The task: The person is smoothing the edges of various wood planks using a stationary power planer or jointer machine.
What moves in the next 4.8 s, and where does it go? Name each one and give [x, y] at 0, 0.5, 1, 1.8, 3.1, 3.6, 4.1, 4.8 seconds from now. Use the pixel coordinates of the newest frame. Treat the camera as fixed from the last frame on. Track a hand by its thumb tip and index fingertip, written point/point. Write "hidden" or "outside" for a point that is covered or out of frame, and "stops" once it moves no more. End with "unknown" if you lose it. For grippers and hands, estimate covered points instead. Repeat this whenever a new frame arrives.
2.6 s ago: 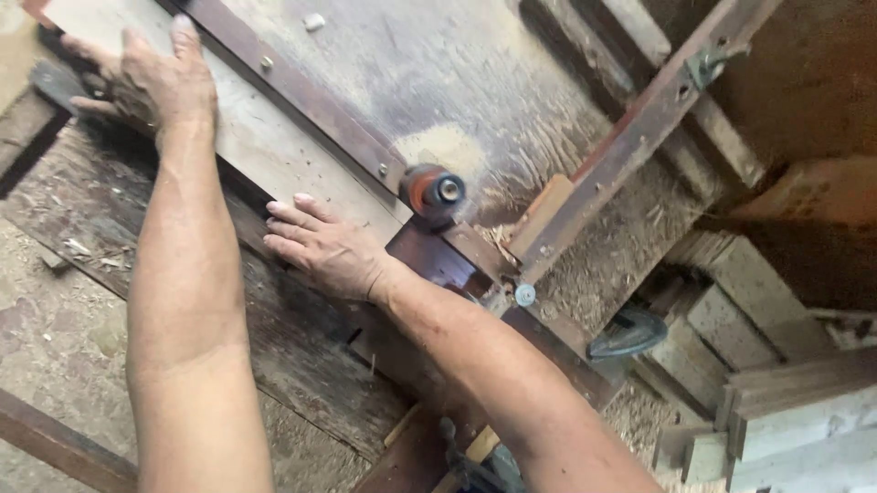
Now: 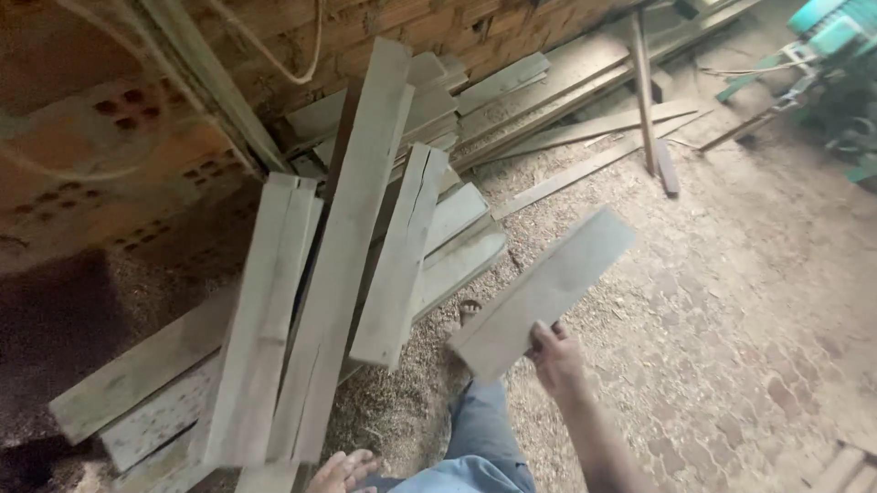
pale wood plank: [541, 292] [504, 251] hidden hidden hidden hidden hidden hidden
wood plank with a long dark crack: [401, 253] [401, 253] [401, 253] [512, 193] outside outside outside outside
right hand: [534, 327]/[531, 321] [499, 267]/[495, 268] [584, 149]/[578, 153] [594, 292]/[596, 286] outside outside outside outside

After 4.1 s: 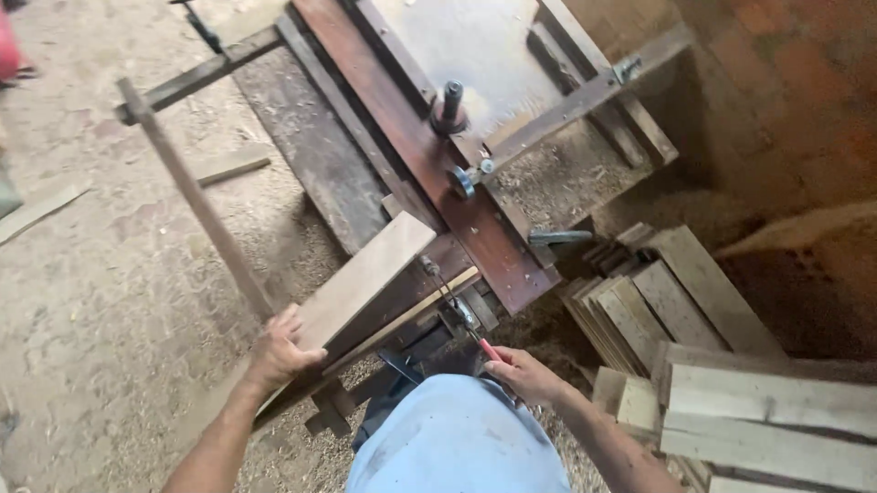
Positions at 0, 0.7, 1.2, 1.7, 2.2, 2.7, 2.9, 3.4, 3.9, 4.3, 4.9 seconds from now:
wood plank with a long dark crack: [318, 318] [380, 287] [377, 293] [418, 271] [421, 290] [418, 285] [412, 283] [407, 278] [399, 267] [400, 266] [388, 279]
dark wooden sliding jig: [377, 322] [369, 341] [369, 341] [369, 341] [369, 341] [369, 341] [369, 341] [369, 341] [369, 341] [369, 341] [357, 348]
red-handled toggle clamp: [463, 312] [444, 310] [445, 317] [453, 319] [468, 325] [464, 330] [461, 327] [464, 326] [458, 333] [457, 335] [430, 308]
left hand: [323, 353]/[305, 313] [394, 275]/[392, 272] [404, 270]/[398, 269] [414, 304]/[391, 287] [336, 344]/[298, 363] [340, 350]/[305, 362] [335, 354]/[299, 364] [334, 352]/[297, 358] [427, 312]/[409, 281] [427, 309]/[411, 280] [418, 312]/[407, 280]
right hand: [486, 366]/[490, 372] [461, 358]/[468, 339] [454, 358]/[467, 355] [478, 302]/[483, 312] [504, 313]/[509, 320] [492, 314]/[501, 325] [495, 320]/[493, 345] [482, 334]/[493, 336] [473, 342]/[481, 341] [469, 338]/[475, 327] [467, 285]/[464, 285]

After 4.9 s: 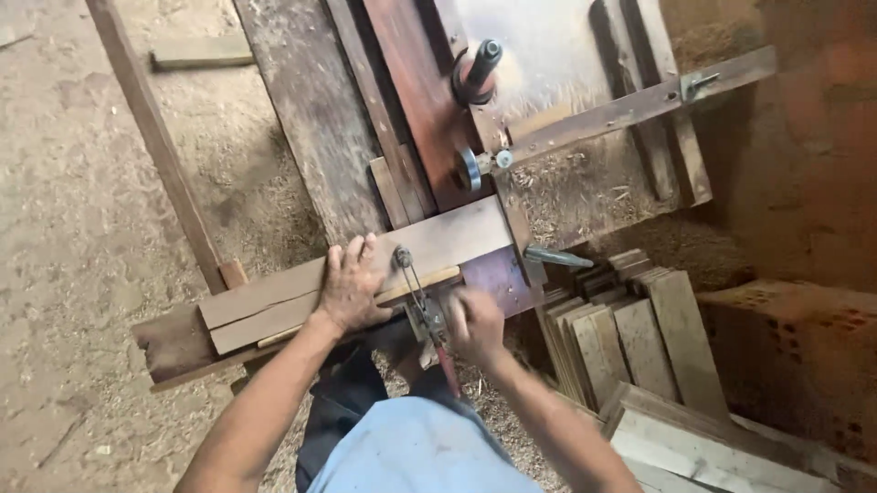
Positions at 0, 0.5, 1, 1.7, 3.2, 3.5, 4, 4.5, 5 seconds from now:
wood plank with a long dark crack: [359, 274] [344, 222] [328, 184] [322, 169] [326, 157] [332, 148] [330, 144] [328, 141] [307, 138]
dark wooden sliding jig: [312, 315] [290, 279] [265, 266] [257, 253] [249, 234] [246, 226] [234, 232] [239, 226] [240, 209]
red-handled toggle clamp: [430, 322] [430, 322] [430, 322] [430, 322] [430, 322] [430, 322] [430, 322] [430, 322] [372, 178]
left hand: [388, 311]/[382, 271] [375, 266]/[368, 225] [364, 232]/[360, 191] [358, 221]/[355, 177] [351, 204]/[346, 164] [352, 199]/[344, 163] [346, 197]/[349, 146] [346, 192]/[342, 150] [346, 185]/[352, 118]
right hand: [450, 301]/[447, 296] [406, 203]/[411, 163] [393, 164]/[399, 125] [388, 149]/[394, 113] [382, 137]/[389, 101] [378, 130]/[387, 96] [379, 123]/[393, 93] [381, 109]/[394, 81] [389, 214]/[395, 214]

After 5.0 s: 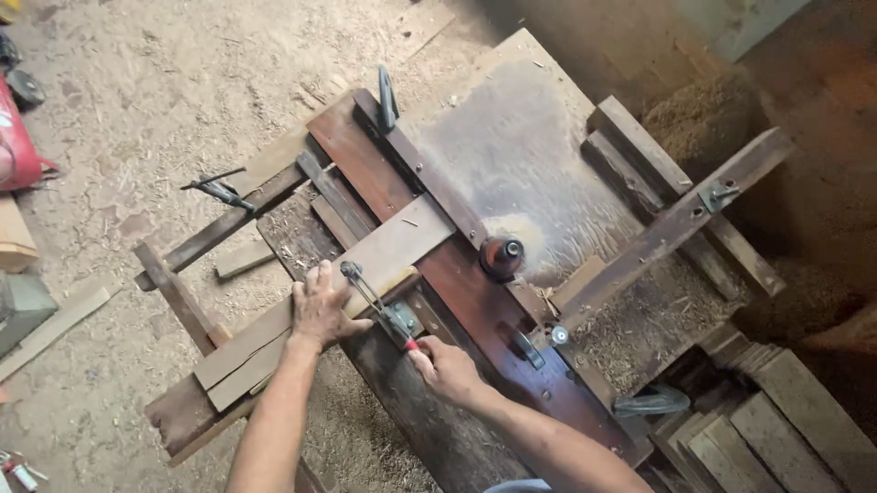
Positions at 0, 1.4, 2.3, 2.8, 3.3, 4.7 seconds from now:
wood plank with a long dark crack: [326, 301] outside [598, 462] [573, 441] [548, 415] [527, 360]
dark wooden sliding jig: [288, 353] [370, 482] stops
red-handled toggle clamp: [391, 318] outside stops
left hand: [370, 329]/[360, 272] outside outside [510, 385]/[479, 375] [468, 314]/[427, 326] [457, 261]/[411, 272]
right hand: [412, 359]/[418, 351] outside outside outside outside [585, 481]/[592, 449]

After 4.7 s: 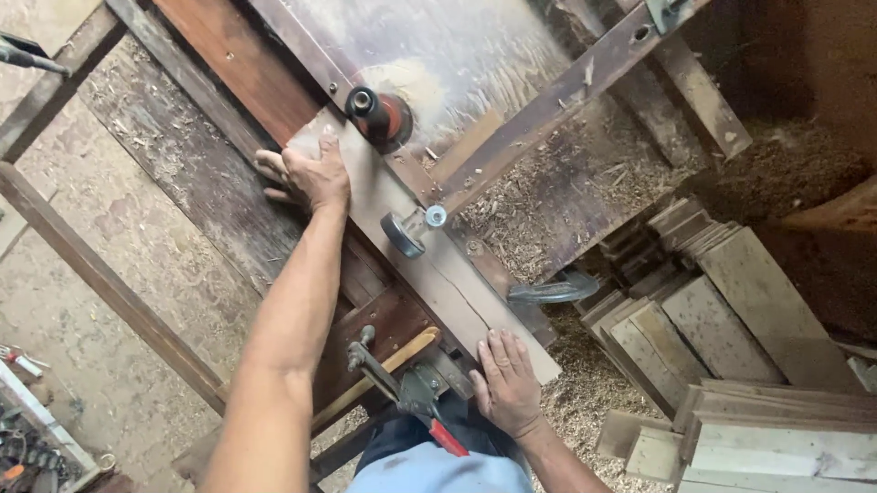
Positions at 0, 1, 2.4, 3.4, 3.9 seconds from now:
wood plank with a long dark crack: [418, 246] [355, 188] [273, 96] [284, 84] [241, 49]
left hand: [330, 131]/[284, 149] [294, 106]/[242, 102] [323, 107]/[279, 109] [325, 100]/[287, 97] [293, 61]/[247, 62]
right hand: [476, 372]/[483, 341] [414, 320]/[416, 292] [333, 272]/[324, 232] [326, 203]/[322, 181] [293, 167]/[287, 146]

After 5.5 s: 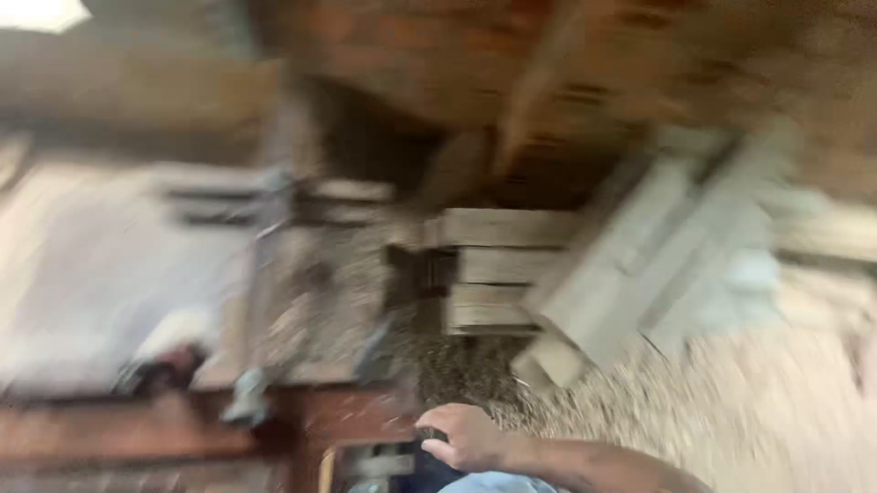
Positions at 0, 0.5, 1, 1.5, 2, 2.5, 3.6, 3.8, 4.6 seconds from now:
wood plank with a long dark crack: hidden hidden [579, 314] [755, 331] [839, 245] hidden hidden hidden hidden
pale wood plank with a thin crack: hidden [747, 258] [747, 258] [747, 258] [747, 258] [747, 258] [820, 289] [836, 328] outside
right hand: [428, 447]/[422, 424] [522, 468]/[505, 448] [689, 391]/[658, 365] [817, 350]/[796, 343] [821, 251]/[828, 248] [759, 190]/[741, 193] [750, 322]/[736, 322] [789, 325]/[748, 319] [604, 473]/[591, 466]

